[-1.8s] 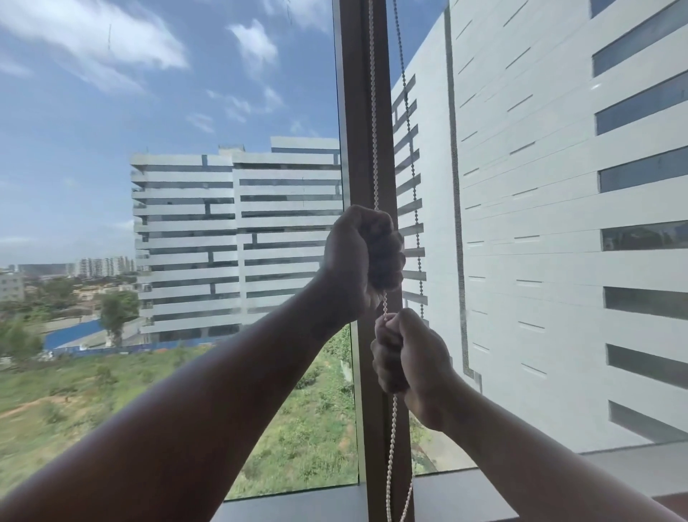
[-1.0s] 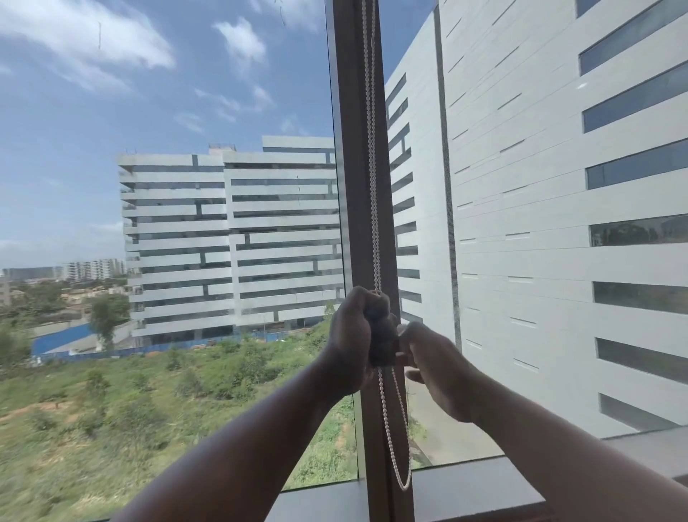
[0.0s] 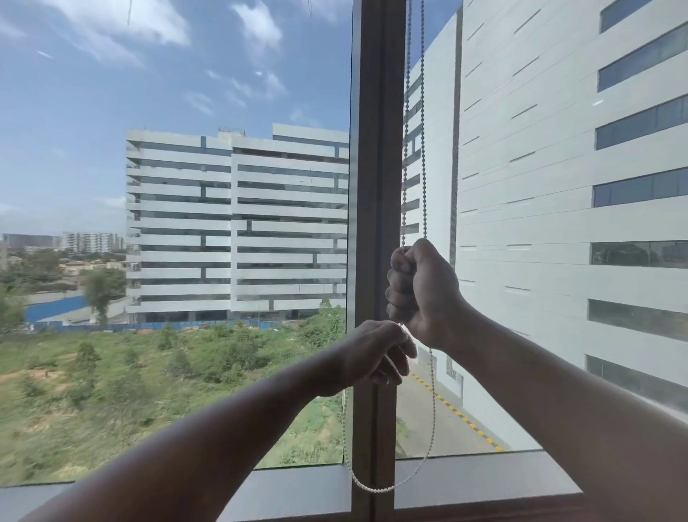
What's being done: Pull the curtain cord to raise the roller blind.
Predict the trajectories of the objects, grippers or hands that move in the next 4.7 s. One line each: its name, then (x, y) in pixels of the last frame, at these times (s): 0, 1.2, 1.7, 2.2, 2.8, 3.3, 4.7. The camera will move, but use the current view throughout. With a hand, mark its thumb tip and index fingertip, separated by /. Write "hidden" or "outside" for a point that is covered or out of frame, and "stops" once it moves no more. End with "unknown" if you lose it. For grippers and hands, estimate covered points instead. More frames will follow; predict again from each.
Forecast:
white beaded blind cord: (404, 291) (394, 333) (401, 264) (396, 258) (404, 280) (402, 233) (390, 256)
left hand: (408, 330)/(403, 354) (397, 275)/(380, 284) (400, 279)/(385, 286) (394, 284)/(375, 289) (382, 281)/(394, 290) (411, 162)/(416, 160) (391, 266)/(370, 282)
right hand: (407, 267)/(417, 273) (398, 345)/(402, 367) (400, 173)/(363, 183) (400, 184)/(406, 189) (405, 255)/(420, 270) (399, 247)/(420, 269) (394, 190)/(392, 186)

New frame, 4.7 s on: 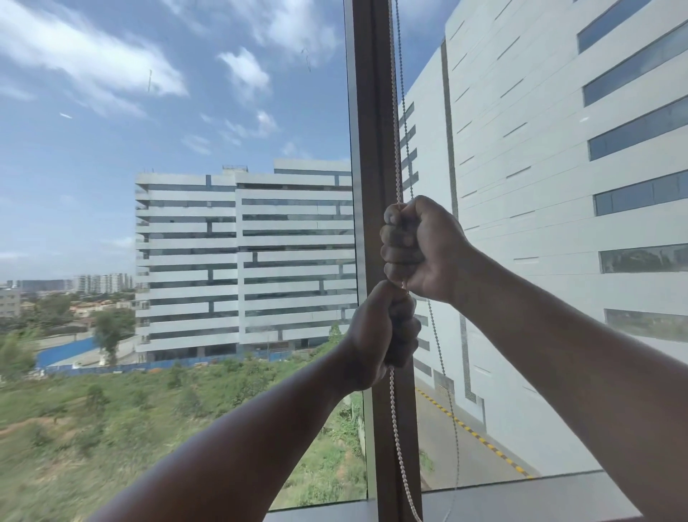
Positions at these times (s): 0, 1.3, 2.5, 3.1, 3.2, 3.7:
white beaded blind cord: (401, 286) (413, 275) (397, 281) (409, 305) (413, 299) (409, 283)
left hand: (403, 296)/(384, 312) (407, 211)/(386, 218) (404, 296)/(385, 310) (416, 346)/(417, 370) (400, 306)/(413, 318) (401, 229)/(383, 231)
right hand: (399, 226)/(398, 224) (414, 300)/(426, 313) (403, 227)/(403, 220) (414, 310)/(412, 307) (414, 307)/(413, 306) (400, 297)/(414, 315)

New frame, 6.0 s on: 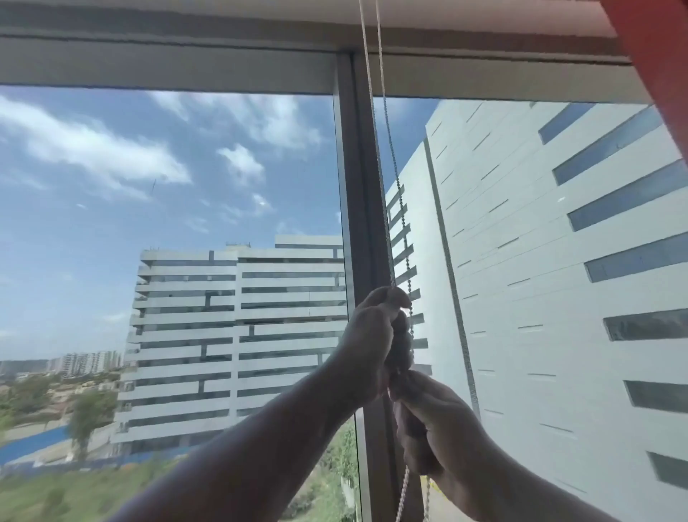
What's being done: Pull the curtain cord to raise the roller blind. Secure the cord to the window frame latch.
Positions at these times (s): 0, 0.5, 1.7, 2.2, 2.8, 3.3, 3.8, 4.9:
white beaded blind cord: (394, 361) (384, 419) (389, 491) outside outside outside outside hidden
left hand: (397, 302)/(406, 309) (388, 347)/(400, 359) (373, 431)/(387, 454) outside outside outside outside outside
right hand: (402, 377)/(403, 401) (388, 434)/(389, 459) outside outside outside outside outside outside

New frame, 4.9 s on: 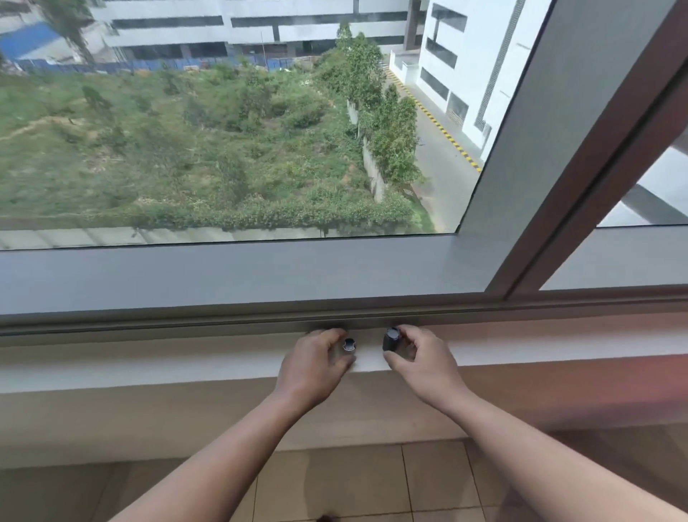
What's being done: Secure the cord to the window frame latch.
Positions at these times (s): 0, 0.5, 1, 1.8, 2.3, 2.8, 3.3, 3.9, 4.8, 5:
white beaded blind cord: hidden outside outside (651, 246) (686, 271) outside outside outside outside outside
small black and white binder clip: (349, 346) (371, 341) (551, 328) outside outside outside outside outside outside outside
black cylindrical cord weight: (391, 340) (420, 346) (556, 366) outside outside outside outside outside outside outside
left hand: (353, 353)/(344, 330) (378, 349)/(384, 337) (564, 339)/(577, 315) outside outside outside outside outside outside outside
right hand: (386, 351)/(389, 335) (407, 354)/(412, 351) (538, 373)/(546, 365) outside outside outside outside outside outside outside

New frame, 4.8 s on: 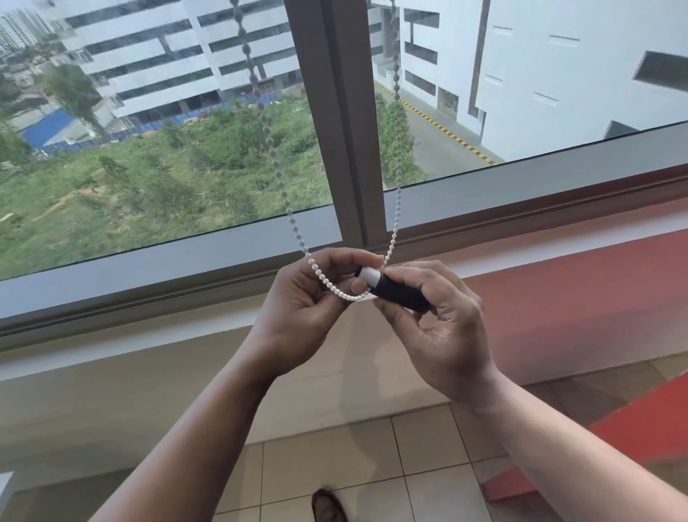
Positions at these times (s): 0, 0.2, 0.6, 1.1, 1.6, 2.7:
white beaded blind cord: (396, 226) (398, 224) (372, 214) (370, 205) (359, 195) (367, 124)
small black and white binder clip: (369, 277) (368, 276) (368, 269) (373, 272) (371, 267) (357, 201)
black cylindrical cord weight: (402, 294) (400, 291) (403, 289) (399, 288) (391, 283) (350, 227)
left hand: (362, 281)/(374, 263) (361, 284)/(374, 264) (355, 276)/(370, 251) (360, 274)/(375, 259) (359, 269)/(369, 256) (355, 203)/(356, 194)
right hand: (382, 299)/(388, 276) (383, 295)/(391, 269) (381, 292)/(388, 266) (378, 298)/(382, 277) (370, 288)/(373, 271) (348, 213)/(355, 204)

